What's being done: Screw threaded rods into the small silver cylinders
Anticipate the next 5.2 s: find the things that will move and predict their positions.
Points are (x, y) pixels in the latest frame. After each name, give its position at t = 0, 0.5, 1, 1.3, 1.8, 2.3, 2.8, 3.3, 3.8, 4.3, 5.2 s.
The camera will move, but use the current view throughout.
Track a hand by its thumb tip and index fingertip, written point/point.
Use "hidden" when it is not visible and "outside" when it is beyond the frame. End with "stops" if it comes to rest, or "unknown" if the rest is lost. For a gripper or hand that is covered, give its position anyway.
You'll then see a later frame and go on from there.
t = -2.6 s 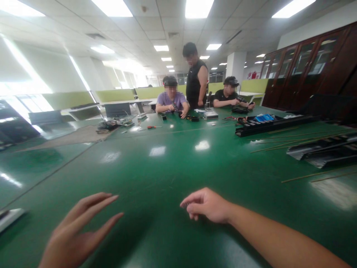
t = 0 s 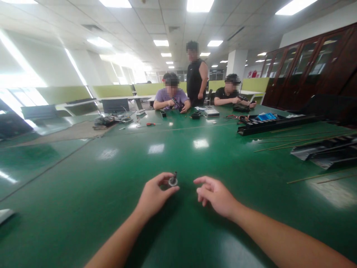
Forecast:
silver cylinder with threaded rod: (173, 180) (183, 193) (187, 198) (188, 198) (188, 197) (186, 196) (189, 199) stops
left hand: (178, 187)/(174, 178) (184, 199)/(186, 186) (188, 205)/(188, 195) (190, 207)/(190, 196) (188, 202)/(190, 195) (187, 198)/(189, 194) (189, 209)/(190, 196) (190, 205)/(190, 197) (190, 205)/(189, 197) (188, 204)/(188, 194) (187, 206)/(187, 194)
right hand: (198, 191)/(194, 184) (202, 204)/(195, 186) (198, 207)/(193, 197) (198, 206)/(192, 199) (198, 205)/(193, 191) (195, 205)/(192, 192) (194, 203)/(190, 199) stops

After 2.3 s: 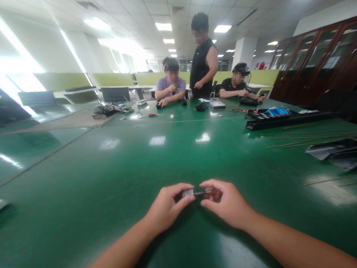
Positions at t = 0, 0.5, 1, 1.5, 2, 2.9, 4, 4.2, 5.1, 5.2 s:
left hand: (194, 197)/(195, 191) (195, 208)/(197, 194) (196, 204)/(197, 196) (196, 204)/(196, 195) (195, 203)/(195, 192) stops
right hand: (203, 204)/(198, 190) (201, 202)/(197, 197) (202, 205)/(198, 202) (201, 202)/(199, 201) (202, 201)/(200, 200) stops

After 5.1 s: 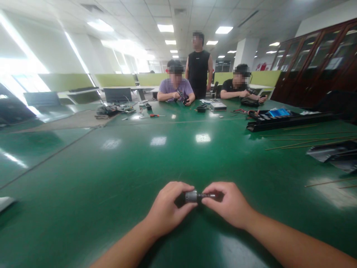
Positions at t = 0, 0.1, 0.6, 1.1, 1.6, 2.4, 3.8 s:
silver cylinder with threaded rod: (195, 197) (195, 197) (195, 195) (194, 194) (193, 193) (193, 193) (191, 189)
left hand: (193, 203)/(194, 192) (193, 203)/(193, 192) (194, 203)/(194, 190) (192, 201)/(193, 189) (192, 201)/(192, 188) (192, 199)/(191, 187) (189, 197)/(189, 185)
right hand: (204, 200)/(203, 200) (204, 200)/(203, 200) (205, 199)/(204, 199) (206, 198)/(204, 198) (206, 197)/(205, 197) (208, 195)/(207, 195) (209, 192)/(209, 192)

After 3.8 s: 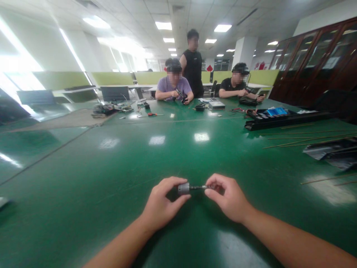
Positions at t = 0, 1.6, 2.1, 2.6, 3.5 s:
right hand: (207, 191)/(207, 190) (205, 191)/(205, 205) (197, 203)/(198, 207) (191, 230)/(188, 226) (193, 232)/(189, 222)

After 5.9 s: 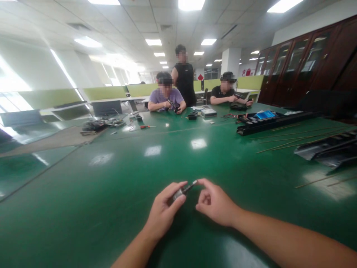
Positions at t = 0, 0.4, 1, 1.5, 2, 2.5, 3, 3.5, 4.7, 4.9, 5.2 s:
silver cylinder with threaded rod: (182, 192) (190, 201) (192, 207) (182, 192) (191, 197) stops
left hand: (185, 196)/(187, 186) (194, 207)/(190, 198) (195, 215)/(191, 204) (176, 182)/(188, 195) (190, 197)/(194, 192) (194, 208)/(192, 194) (194, 209)/(192, 199) (196, 208)/(193, 198) (195, 205)/(193, 195) stops
right hand: (198, 209)/(193, 186) (200, 213)/(195, 194) (203, 217)/(196, 207) (202, 218)/(195, 205) (196, 213)/(199, 199) (199, 209)/(199, 190) (197, 206)/(196, 198) (197, 205)/(197, 200) (197, 201)/(201, 201) stops

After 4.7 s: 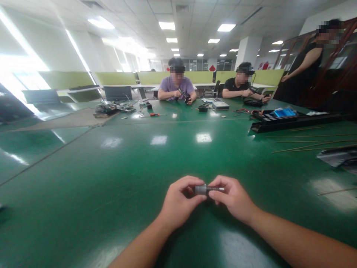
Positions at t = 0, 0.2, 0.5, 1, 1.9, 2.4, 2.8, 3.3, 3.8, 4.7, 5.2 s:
silver cylinder with threaded rod: (205, 190) (205, 190) (205, 189) (204, 189) (203, 187) (202, 186) (200, 185) (199, 184) (198, 183) (160, 167) hidden
left hand: (206, 196)/(204, 186) (206, 196)/(204, 186) (206, 196)/(204, 185) (206, 195)/(203, 185) (204, 194)/(202, 183) (203, 194)/(201, 183) (202, 192)/(200, 182) (201, 191)/(198, 180) (201, 190)/(197, 179) (167, 178)/(164, 169) unknown
right hand: (209, 193)/(212, 193) (209, 193)/(212, 193) (210, 193)/(213, 192) (209, 193)/(213, 192) (210, 192)/(214, 190) (211, 191)/(214, 190) (211, 190)/(215, 189) (213, 189)/(216, 188) (213, 188)/(218, 188) (211, 179)/(212, 185) (197, 214)/(197, 208)

